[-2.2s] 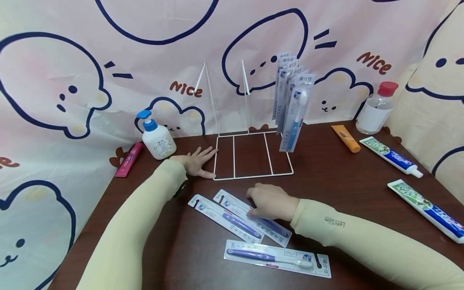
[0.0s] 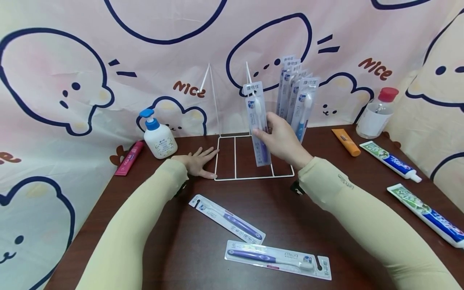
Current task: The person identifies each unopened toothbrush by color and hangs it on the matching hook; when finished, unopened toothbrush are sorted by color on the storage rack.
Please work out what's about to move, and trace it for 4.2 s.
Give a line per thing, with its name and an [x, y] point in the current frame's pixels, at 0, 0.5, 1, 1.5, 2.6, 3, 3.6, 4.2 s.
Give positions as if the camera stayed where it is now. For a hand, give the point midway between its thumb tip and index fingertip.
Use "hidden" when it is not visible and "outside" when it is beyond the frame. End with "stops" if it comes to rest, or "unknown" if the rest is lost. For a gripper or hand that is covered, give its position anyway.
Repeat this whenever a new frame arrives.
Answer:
packaged purple toothbrush: [258, 125] [252, 102] [249, 95] stops
packaged purple toothbrush: [227, 218] [227, 218] [227, 218] [227, 218] [227, 218] [232, 211] [240, 169] [259, 132]
right hand: [250, 124] [246, 99] [245, 93] [246, 96] [221, 219] [231, 210] [237, 179] [250, 137]

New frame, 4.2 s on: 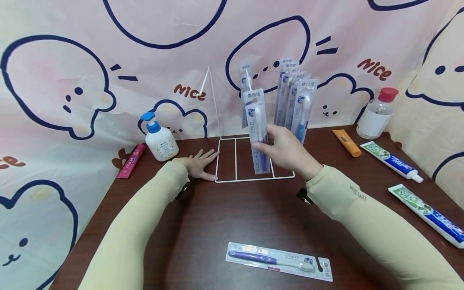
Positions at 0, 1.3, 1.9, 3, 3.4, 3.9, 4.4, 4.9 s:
packaged purple toothbrush: [257, 133] [249, 104] stops
packaged purple toothbrush: [278, 261] [278, 261] [278, 261] [278, 259] [279, 246] [267, 216] [271, 207] [267, 221]
right hand: [249, 138] [243, 106] [242, 108] [262, 254] [267, 244] [257, 220] [252, 202] [257, 219]

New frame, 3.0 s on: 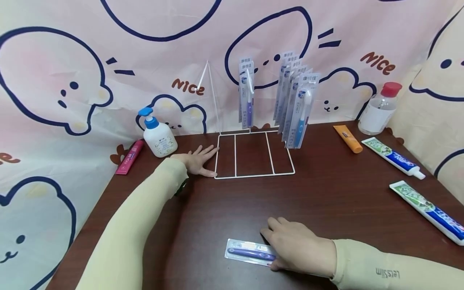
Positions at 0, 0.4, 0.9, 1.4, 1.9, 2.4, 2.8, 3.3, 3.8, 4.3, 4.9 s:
packaged purple toothbrush: [278, 257] [279, 244] [266, 213] [271, 204] [267, 219] [274, 227] [277, 228] [270, 201] [262, 136] [255, 126] [250, 107]
right hand: [262, 252] [267, 242] [257, 218] [251, 200] [256, 216] [269, 230] [267, 227] [263, 202] [252, 135] [245, 122] [242, 102]

